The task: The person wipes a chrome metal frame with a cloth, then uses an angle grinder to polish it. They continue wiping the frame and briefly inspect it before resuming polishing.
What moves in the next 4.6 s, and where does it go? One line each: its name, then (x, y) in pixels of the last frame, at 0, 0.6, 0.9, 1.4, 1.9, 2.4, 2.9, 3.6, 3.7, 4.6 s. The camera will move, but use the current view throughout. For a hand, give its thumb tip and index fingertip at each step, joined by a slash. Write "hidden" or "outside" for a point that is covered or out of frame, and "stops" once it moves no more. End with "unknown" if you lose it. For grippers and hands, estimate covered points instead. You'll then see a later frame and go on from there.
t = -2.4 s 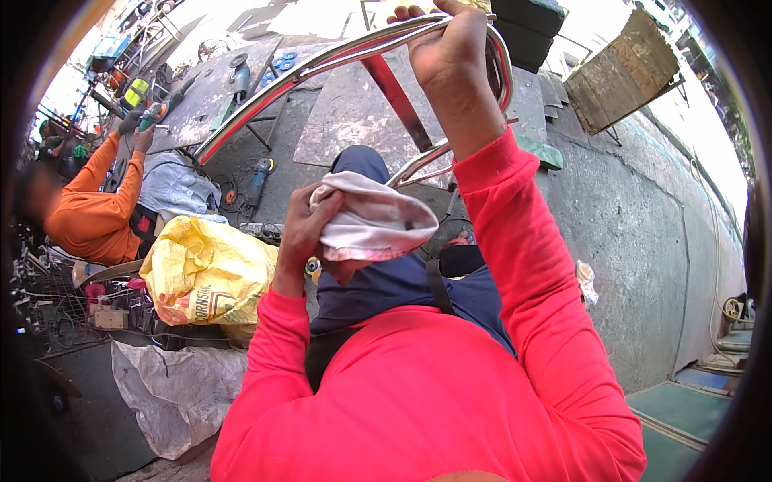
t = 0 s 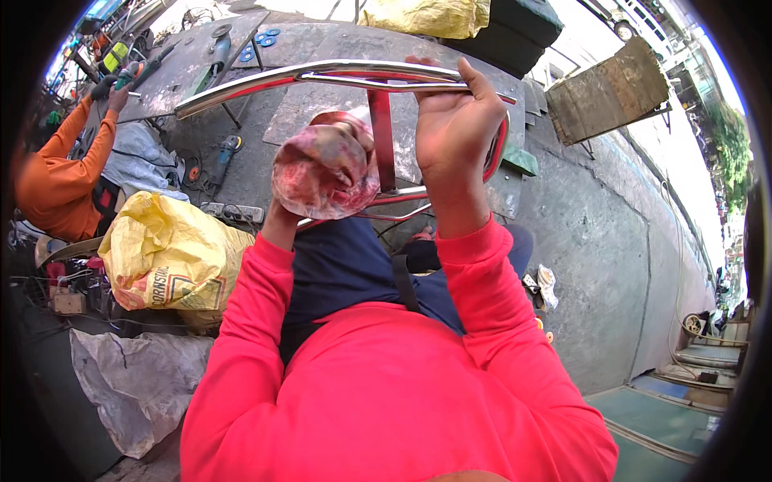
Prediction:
chrome metal frame: (381, 139) (375, 153) (386, 184) (376, 189) (369, 206) (373, 228) (371, 228) (378, 236) (381, 236) (374, 236)
red-stained white cloth: (326, 169) (354, 192) (364, 198) (357, 193) (357, 196) (354, 230) (350, 228) (359, 219) (362, 216) (332, 232)
left hand: (295, 154)/(321, 134) (354, 175)/(370, 169) (382, 183)/(392, 175) (364, 184)/(371, 162) (361, 188)/(369, 159) (368, 224)/(371, 199) (366, 229)/(369, 206) (366, 214)/(373, 195) (357, 206)/(371, 194) (307, 220)/(346, 218)
right hand: (468, 65)/(450, 60) (466, 105)/(487, 73) (401, 172)/(414, 135) (351, 155)/(400, 143) (346, 135)/(399, 155) (364, 162)/(402, 181) (366, 168)/(402, 188) (371, 172)/(404, 192) (373, 174)/(406, 195) (360, 171)/(390, 203)

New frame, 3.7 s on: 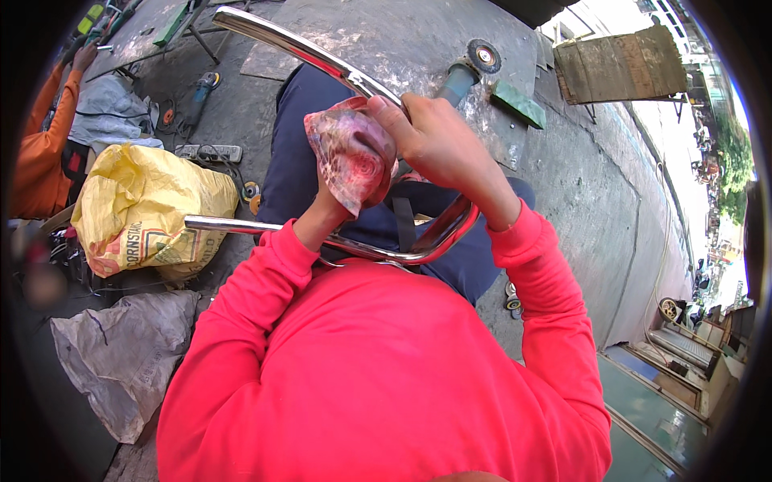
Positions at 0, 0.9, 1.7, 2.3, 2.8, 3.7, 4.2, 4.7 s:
red-stained white cloth: (351, 154) (316, 174) (310, 174) (307, 172) (312, 186) (299, 176) (294, 176) (289, 166)
left hand: (346, 143)/(362, 130) (288, 160)/(333, 157) (285, 147)/(327, 150) (288, 150)/(330, 149) (292, 158)/(327, 160) (305, 163)/(318, 156) (296, 166)/(309, 159) (290, 156)/(304, 154)
right hand: (372, 106)/(409, 133) (356, 102)/(388, 142) (353, 109)/(377, 133) (355, 109)/(374, 136) (353, 108)/(373, 130) (356, 109)/(375, 135) (358, 106)/(382, 143) (358, 110)/(384, 146)

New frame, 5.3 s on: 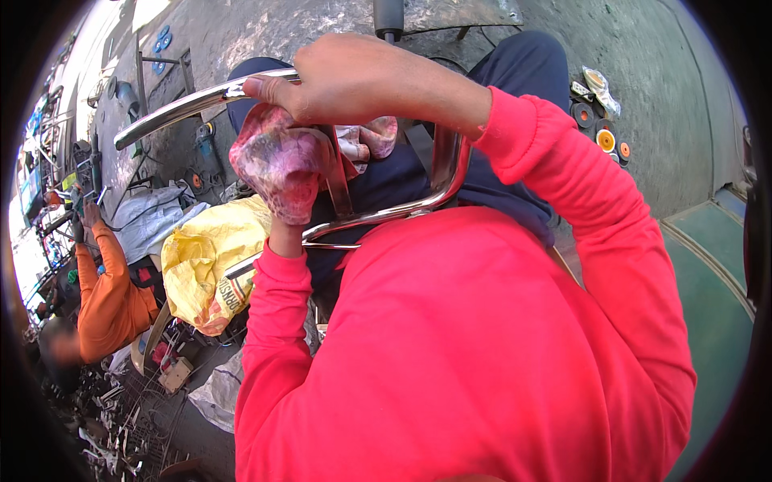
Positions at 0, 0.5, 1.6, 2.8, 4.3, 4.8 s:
chrome metal frame: (332, 154) (330, 155) (334, 154) (334, 153) (344, 137) (338, 143)
red-stained white cloth: (289, 159) (282, 149) (280, 147) (281, 145) (306, 161) (321, 157)
left hand: (307, 150)/(312, 130) (275, 131)/(296, 113) (301, 138)/(290, 114) (304, 132)/(293, 111) (317, 179)/(310, 145) (320, 167)/(318, 141)
right hand: (255, 99)/(320, 96) (266, 78)/(328, 95) (270, 83)/(325, 98) (271, 84)/(324, 97) (316, 56)/(346, 72) (289, 61)/(353, 86)

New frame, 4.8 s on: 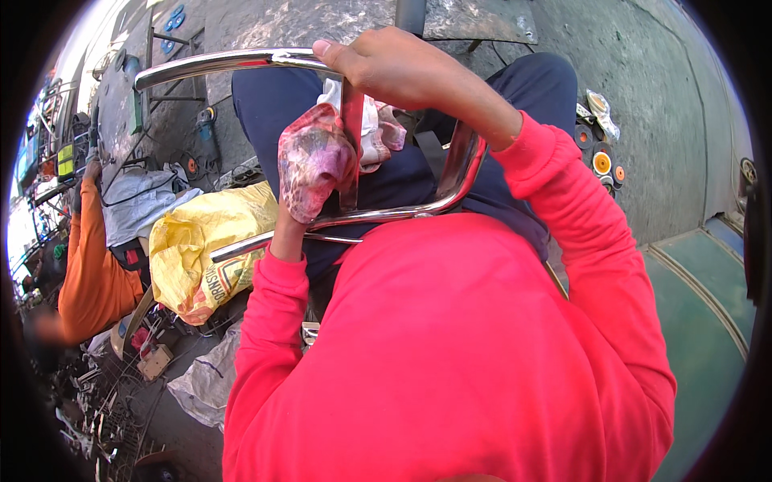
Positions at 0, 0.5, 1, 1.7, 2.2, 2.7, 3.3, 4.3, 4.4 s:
red-stained white cloth: (327, 152) (322, 160) (315, 163) (320, 168) (317, 159) (310, 140) (315, 146) (322, 159) (317, 149)
left hand: (325, 162)/(325, 136) (336, 151)/(330, 120) (328, 163)/(331, 145) (323, 146)/(329, 142) (328, 141)/(332, 131) (334, 134)/(320, 105) (340, 129)/(329, 102) (340, 138)/(334, 114) (343, 132)/(337, 112)
right hand: (316, 50)/(373, 85) (313, 57)/(362, 87) (310, 56)/(357, 86) (312, 57)/(360, 87) (314, 59)/(351, 86) (315, 54)/(360, 89) (324, 55)/(360, 85) (323, 56)/(360, 89) (319, 53)/(366, 87)

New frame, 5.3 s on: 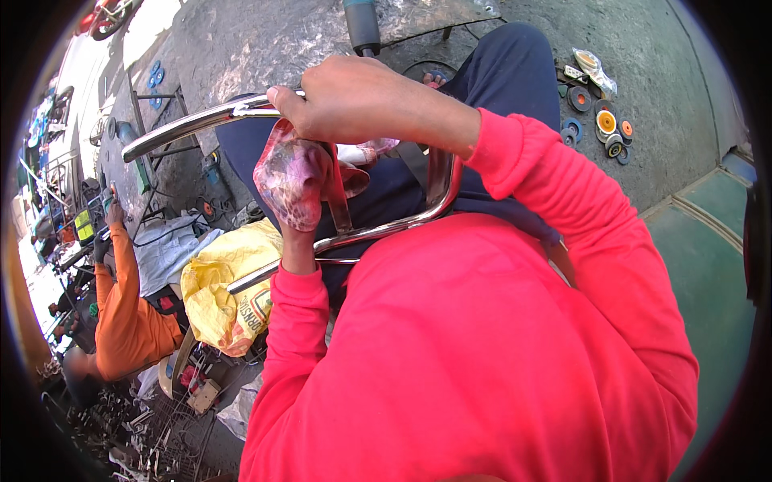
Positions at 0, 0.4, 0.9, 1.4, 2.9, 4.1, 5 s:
chrome metal frame: (332, 172) (332, 170) (325, 169) (325, 157) (330, 149) (334, 158) (330, 158)
red-stained white cloth: (297, 172) (296, 170) (333, 129) (331, 142) (331, 132) (355, 134) (363, 138)
left hand: (320, 156)/(313, 139) (322, 155)/(318, 145) (332, 106)/(337, 96) (331, 125)/(322, 110) (327, 120)/(322, 107) (348, 120)/(338, 113) (342, 123)/(346, 124)
right hand: (275, 98)/(331, 114) (277, 98)/(332, 114) (304, 72)/(346, 93) stops

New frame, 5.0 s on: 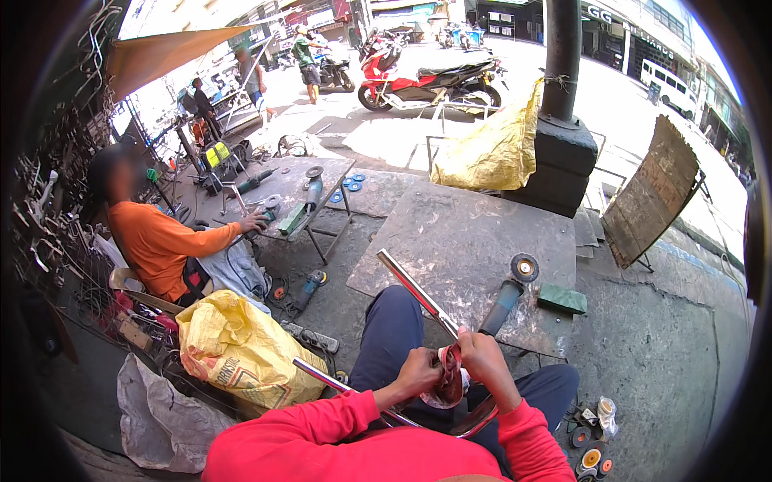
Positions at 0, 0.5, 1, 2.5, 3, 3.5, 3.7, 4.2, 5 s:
chrome metal frame: (428, 371) (426, 373) (438, 368) (464, 378) (483, 377) (486, 377) (484, 378) (503, 383) (520, 364)
red-stained white cloth: (448, 377) (448, 376) (438, 385) (451, 386) (420, 300) (393, 312) (331, 302) (391, 336) (447, 365)
left hand: (447, 361)/(446, 363) (443, 358)/(443, 360) (416, 391)/(412, 391) (425, 395)/(420, 391) (357, 267)/(379, 256) (340, 247)/(359, 233) (285, 240)/(309, 223) (409, 330)/(425, 328) (452, 333)/(468, 341)
right hand: (464, 328)/(462, 350) (463, 332)/(461, 352) (467, 333)/(465, 353) (510, 350)/(506, 367) (511, 372)/(521, 376) (513, 372)/(522, 378) (515, 371)/(525, 378) (543, 388)/(546, 394) (574, 383)/(555, 389)

